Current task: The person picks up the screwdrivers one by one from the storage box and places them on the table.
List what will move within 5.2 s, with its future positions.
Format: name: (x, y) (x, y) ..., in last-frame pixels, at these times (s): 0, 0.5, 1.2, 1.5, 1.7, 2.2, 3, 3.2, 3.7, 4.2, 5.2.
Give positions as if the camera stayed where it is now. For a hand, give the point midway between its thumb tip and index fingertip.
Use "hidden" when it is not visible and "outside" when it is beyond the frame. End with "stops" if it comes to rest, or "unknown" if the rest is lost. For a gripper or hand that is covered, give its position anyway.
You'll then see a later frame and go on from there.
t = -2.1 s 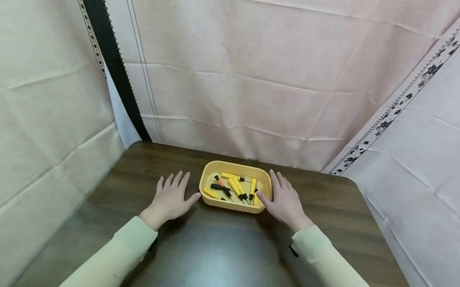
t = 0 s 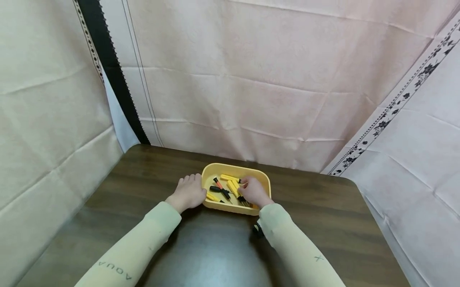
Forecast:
yellow and black screwdriver: (236, 185) (234, 184) (239, 182) (240, 180) (242, 180) (254, 172) (286, 195) stops
right hand: (238, 186) (238, 189) (239, 183) (240, 180) (241, 178) (255, 171) (286, 191) (284, 194) (283, 197) (284, 198) (285, 194)

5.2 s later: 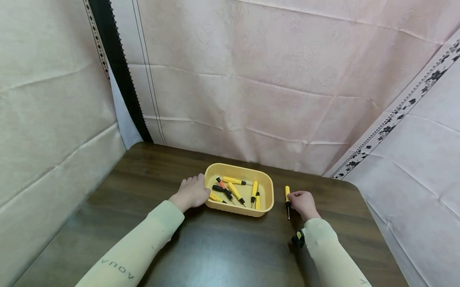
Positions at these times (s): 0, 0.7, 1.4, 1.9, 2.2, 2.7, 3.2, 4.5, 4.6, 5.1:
yellow and black screwdriver: (254, 193) (254, 193) (254, 193) (254, 193) (254, 193) (249, 191) (249, 191) (249, 176) (249, 176) (258, 172)
right hand: (287, 196) (281, 180) (260, 179) (250, 181) (250, 181) (253, 189) (250, 189) (249, 172) (249, 172) (258, 168)

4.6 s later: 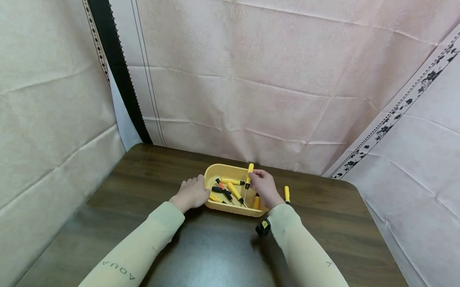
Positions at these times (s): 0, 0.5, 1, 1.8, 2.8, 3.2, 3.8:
yellow and black screwdriver: (249, 176) (258, 172) (285, 176) (298, 198) (294, 201) stops
right hand: (249, 172) (258, 168) (284, 171) (297, 193) (292, 198) stops

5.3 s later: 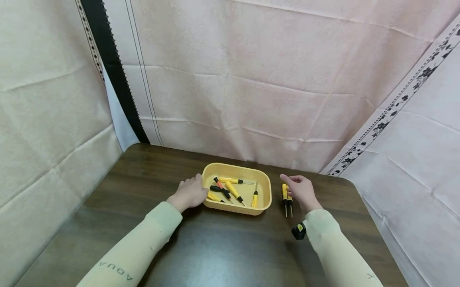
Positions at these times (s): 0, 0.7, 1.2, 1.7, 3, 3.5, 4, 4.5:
right hand: (284, 177) (262, 175) (248, 179) (248, 185) (247, 196) (245, 189) (246, 185) (251, 184)

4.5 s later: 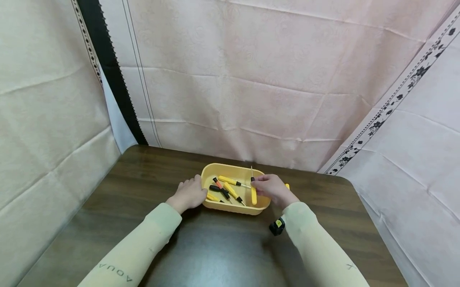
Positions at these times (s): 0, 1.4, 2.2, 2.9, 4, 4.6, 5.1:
yellow and black screwdriver: (254, 190) (290, 191) (299, 200) (296, 204) stops
right hand: (250, 184) (287, 184) (296, 195) (293, 199) stops

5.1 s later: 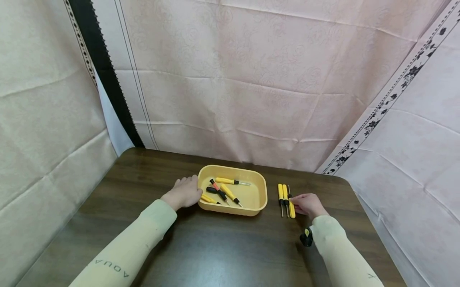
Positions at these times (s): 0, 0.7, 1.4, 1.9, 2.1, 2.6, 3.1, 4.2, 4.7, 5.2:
right hand: (289, 201) (289, 201) (289, 182) (266, 175) (257, 177) (239, 182) (233, 188) (230, 197) stops

